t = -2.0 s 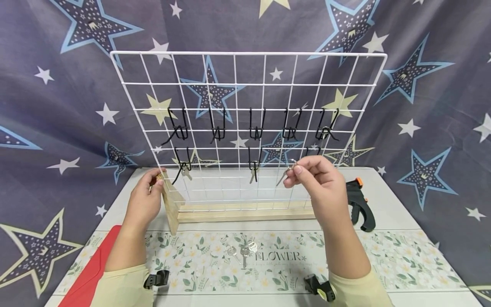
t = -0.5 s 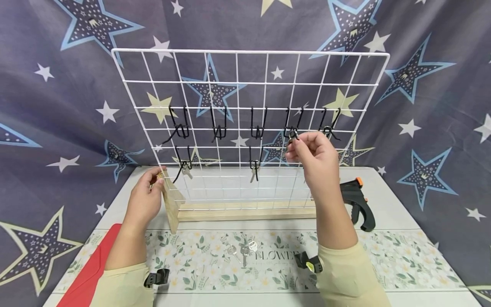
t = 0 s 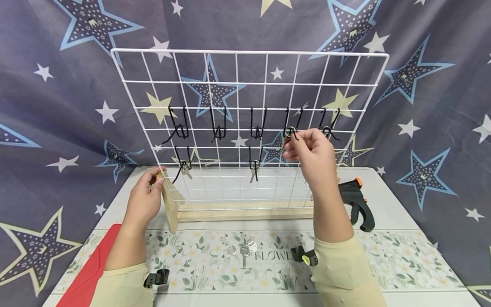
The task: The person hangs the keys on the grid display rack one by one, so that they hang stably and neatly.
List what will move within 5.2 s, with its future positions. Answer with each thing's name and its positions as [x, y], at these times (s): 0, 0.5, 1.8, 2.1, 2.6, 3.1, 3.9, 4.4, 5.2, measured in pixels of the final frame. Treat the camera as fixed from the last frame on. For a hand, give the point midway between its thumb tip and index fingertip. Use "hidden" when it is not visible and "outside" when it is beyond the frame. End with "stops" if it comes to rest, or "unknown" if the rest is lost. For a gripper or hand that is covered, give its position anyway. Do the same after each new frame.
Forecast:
silver key on a ring: [252, 246] [252, 246] [252, 246] [252, 246] [252, 250] [252, 253] [253, 243] [247, 239] [251, 209]
right hand: [288, 138] [285, 140] [245, 227] [242, 236] [241, 243] [246, 245] [251, 232] [244, 228] [251, 201]

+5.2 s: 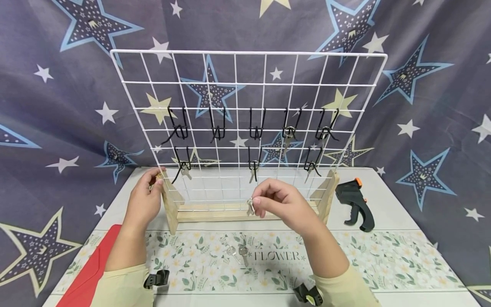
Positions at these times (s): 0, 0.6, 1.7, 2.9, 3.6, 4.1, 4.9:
silver key on a ring: [250, 209] [259, 174] [254, 146] [255, 139] stops
right hand: [250, 201] [262, 169] [255, 143] [255, 136] [259, 166] [251, 198] [232, 241]

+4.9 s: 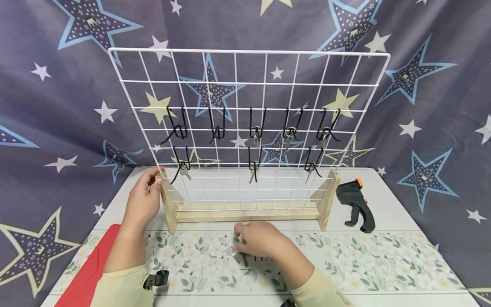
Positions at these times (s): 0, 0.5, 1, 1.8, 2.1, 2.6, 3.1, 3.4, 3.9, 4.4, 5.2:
silver key on a ring: [245, 258] [243, 254] [243, 259] [241, 245] [233, 241] [228, 223] [232, 219] [223, 211] [220, 195] [214, 177] [208, 158]
right hand: [232, 242] [235, 251] [237, 256] [236, 233] [228, 228] [226, 217] [225, 207] [223, 201] [224, 185] [221, 166] [212, 150]

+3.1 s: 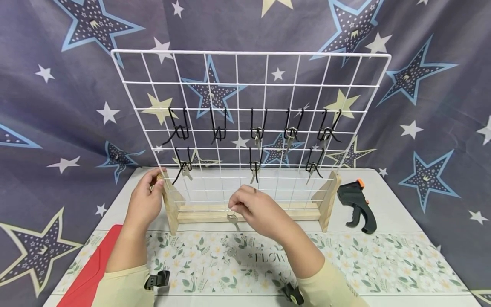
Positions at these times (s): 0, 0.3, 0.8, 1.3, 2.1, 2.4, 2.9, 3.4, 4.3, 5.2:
silver key on a ring: [233, 219] [224, 211] [222, 195] [216, 177] [210, 159] [208, 158] [207, 156] [214, 145] [218, 139] [219, 141]
right hand: [226, 207] [224, 202] [225, 185] [222, 166] [214, 150] [213, 150] [210, 149] [212, 141] [216, 134] [209, 213]

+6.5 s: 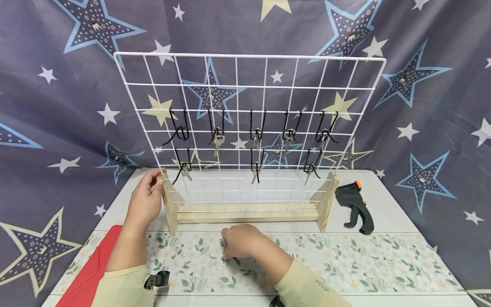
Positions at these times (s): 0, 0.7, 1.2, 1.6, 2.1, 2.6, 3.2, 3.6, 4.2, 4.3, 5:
silver key on a ring: [233, 258] [231, 260] [215, 257] [201, 244] [195, 220] [183, 196] [169, 176] [162, 168] [164, 159] [165, 158] [176, 144]
right hand: [221, 251] [221, 254] [210, 249] [196, 236] [192, 211] [185, 186] [173, 170] [167, 157] [168, 150] [169, 149] [173, 140]

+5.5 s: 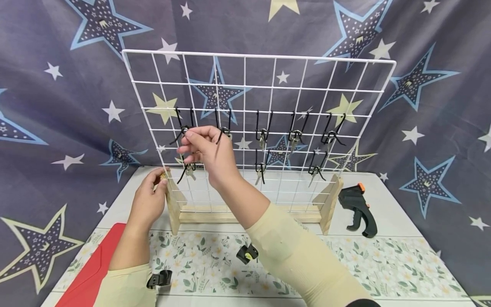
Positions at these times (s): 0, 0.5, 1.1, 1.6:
right hand: [183, 132] [184, 132] [187, 153] [201, 186]

